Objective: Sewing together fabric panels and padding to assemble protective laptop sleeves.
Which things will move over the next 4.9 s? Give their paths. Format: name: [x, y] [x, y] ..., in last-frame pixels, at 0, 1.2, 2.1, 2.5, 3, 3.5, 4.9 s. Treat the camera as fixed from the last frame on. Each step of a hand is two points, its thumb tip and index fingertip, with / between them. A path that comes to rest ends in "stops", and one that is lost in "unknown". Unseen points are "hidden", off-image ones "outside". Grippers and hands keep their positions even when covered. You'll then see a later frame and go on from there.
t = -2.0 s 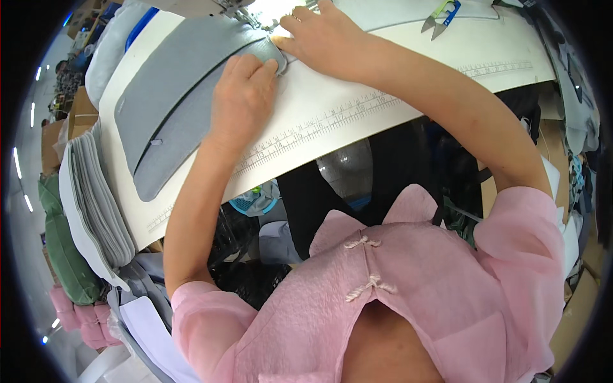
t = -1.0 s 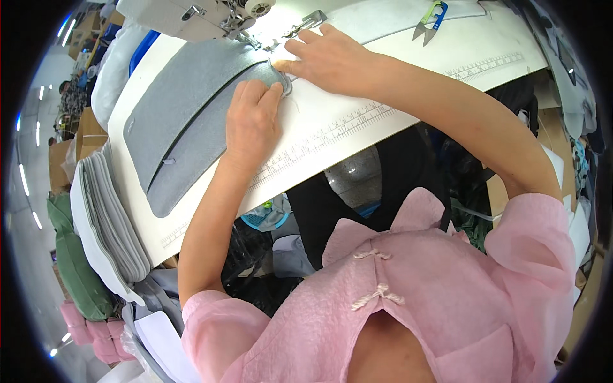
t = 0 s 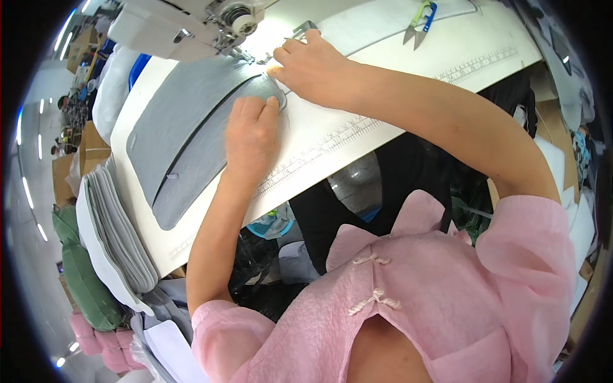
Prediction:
gray padded laptop sleeve: [187, 131] [182, 133] [177, 123] [178, 128] [181, 143] [215, 179] [222, 191]
left hand: [272, 114]/[275, 100] [267, 102]/[271, 93] [257, 89]/[260, 81] [253, 81]/[258, 76] [251, 83]/[250, 75] [257, 103]/[249, 84] [327, 238]/[309, 204]
right hand: [298, 73]/[282, 69] [308, 75]/[280, 74] [296, 73]/[275, 71] [301, 61]/[281, 61] [296, 63]/[282, 61] [296, 69]/[279, 68] [296, 60]/[286, 60]

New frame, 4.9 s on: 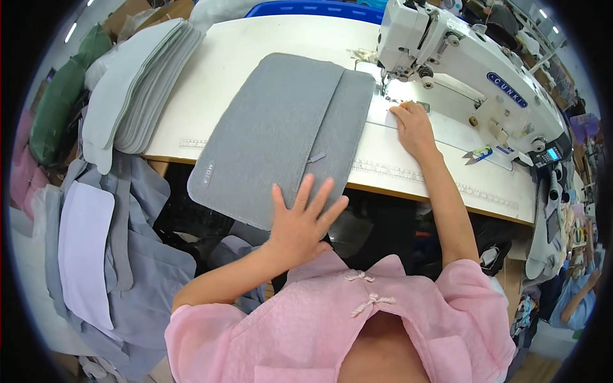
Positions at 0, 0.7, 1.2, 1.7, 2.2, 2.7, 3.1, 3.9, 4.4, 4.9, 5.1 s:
gray padded laptop sleeve: [283, 139] [192, 44] [185, 48] [196, 48] [212, 60] [187, 65] [180, 67] [232, 75] [231, 94] [222, 90] [236, 78]
left hand: [320, 239]/[340, 201] [104, 119]/[109, 99] [95, 118]/[103, 100] [104, 110]/[107, 93] [105, 113]/[107, 98] [104, 83]/[118, 71] [102, 85]/[116, 73] [131, 147]/[142, 128] [120, 177]/[131, 153] [135, 135]/[131, 114] [244, 107]/[237, 74]
right hand: [398, 115]/[392, 109] [396, 119]/[390, 114] [390, 113]/[385, 110] [393, 119]/[391, 115] [389, 116]/[386, 110] [396, 113]/[393, 108] [393, 116]/[391, 111] [369, 48]/[361, 37] [327, 52]/[317, 41] [316, 60]/[325, 62] [311, 61]/[318, 61]

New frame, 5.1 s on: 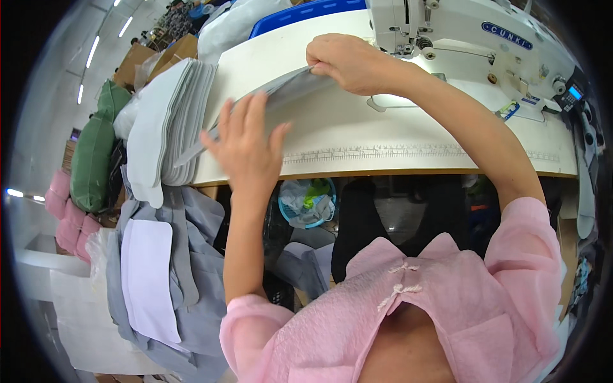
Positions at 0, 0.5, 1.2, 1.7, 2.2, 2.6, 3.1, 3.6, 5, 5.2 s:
gray padded laptop sleeve: [259, 101] [229, 88] [333, 120] [332, 109] [344, 91] [343, 85] [347, 79] [346, 81] [339, 61] [339, 61]
left hand: [274, 123]/[258, 97] [228, 21]/[226, 20] [387, 93]/[387, 85] [377, 92]/[378, 81] [389, 75]/[387, 68] [388, 71]/[383, 67] [376, 120]/[398, 102] [381, 113]/[394, 104] [379, 94]/[390, 89] [376, 94]/[392, 86]
right hand: [319, 68]/[326, 65] [295, 42]/[308, 47] [420, 124]/[403, 115] [412, 129]/[404, 122] [416, 113]/[411, 106] [417, 109]/[409, 100] [415, 113]/[408, 104] [421, 112]/[410, 108] [428, 97]/[406, 89] [422, 97]/[404, 90]

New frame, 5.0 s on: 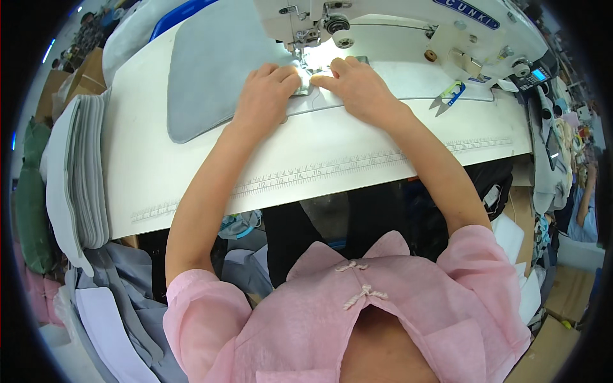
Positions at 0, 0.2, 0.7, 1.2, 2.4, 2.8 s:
gray padded laptop sleeve: [225, 62] [225, 62] [227, 56] [216, 48] hidden hidden
gray zippered panel with white lining: [107, 335] [107, 335] [107, 335] [107, 335] [107, 335] [125, 380]
left hand: [280, 93]/[293, 83] [275, 94]/[295, 79] [281, 86]/[294, 78] [293, 69]/[294, 66] [118, 264]/[109, 260] [88, 326]/[87, 325]
right hand: [344, 85]/[315, 79] [336, 86]/[312, 82] [347, 87]/[316, 82] [349, 85]/[334, 79] [362, 62]/[355, 58] [358, 61]/[351, 55]

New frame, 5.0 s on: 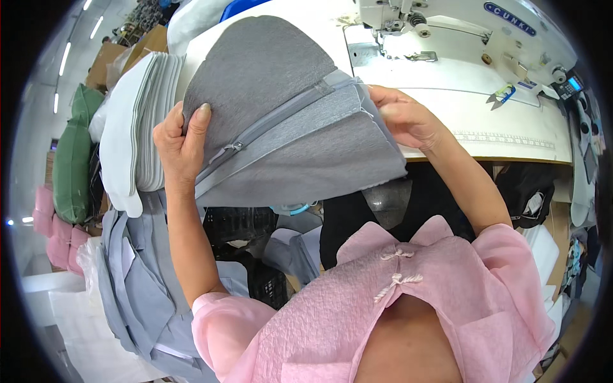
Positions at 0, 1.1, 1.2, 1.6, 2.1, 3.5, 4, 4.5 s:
gray zippered panel with white lining: [287, 120] [302, 117] [304, 121] [308, 134] [311, 132] [314, 134] [319, 139] [315, 135]
left hand: [207, 103]/[196, 124] [278, 42]/[261, 52] [296, 51]/[282, 54] [345, 84]/[336, 86] [353, 79]/[349, 81] [354, 92]/[364, 86] [356, 86]/[367, 82] [356, 85]/[367, 80]
right hand: [375, 114]/[339, 98] [354, 146]/[343, 136] [356, 153]/[346, 143] [380, 164]/[380, 165] [385, 85]/[373, 80] [393, 152]/[387, 126] [394, 177]/[387, 166] [388, 182]/[385, 174]

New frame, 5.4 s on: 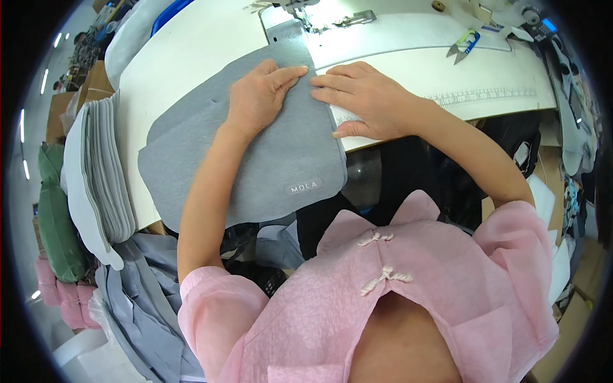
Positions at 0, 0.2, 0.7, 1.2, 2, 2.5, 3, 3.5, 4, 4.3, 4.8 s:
gray zippered panel with white lining: [247, 144] [247, 142] [251, 116] [248, 108] [230, 109] [254, 164] [250, 148] [248, 151] [248, 149] [249, 151] [245, 153]
left hand: [291, 79]/[300, 68] [299, 82]/[303, 66] [304, 45]/[301, 36] [303, 41]/[301, 30] [279, 60]/[268, 45] [213, 76]/[208, 64] [208, 80]/[209, 77] [209, 84]/[211, 79] [218, 89]/[219, 84] [225, 93]/[224, 83] [234, 101]/[226, 103]

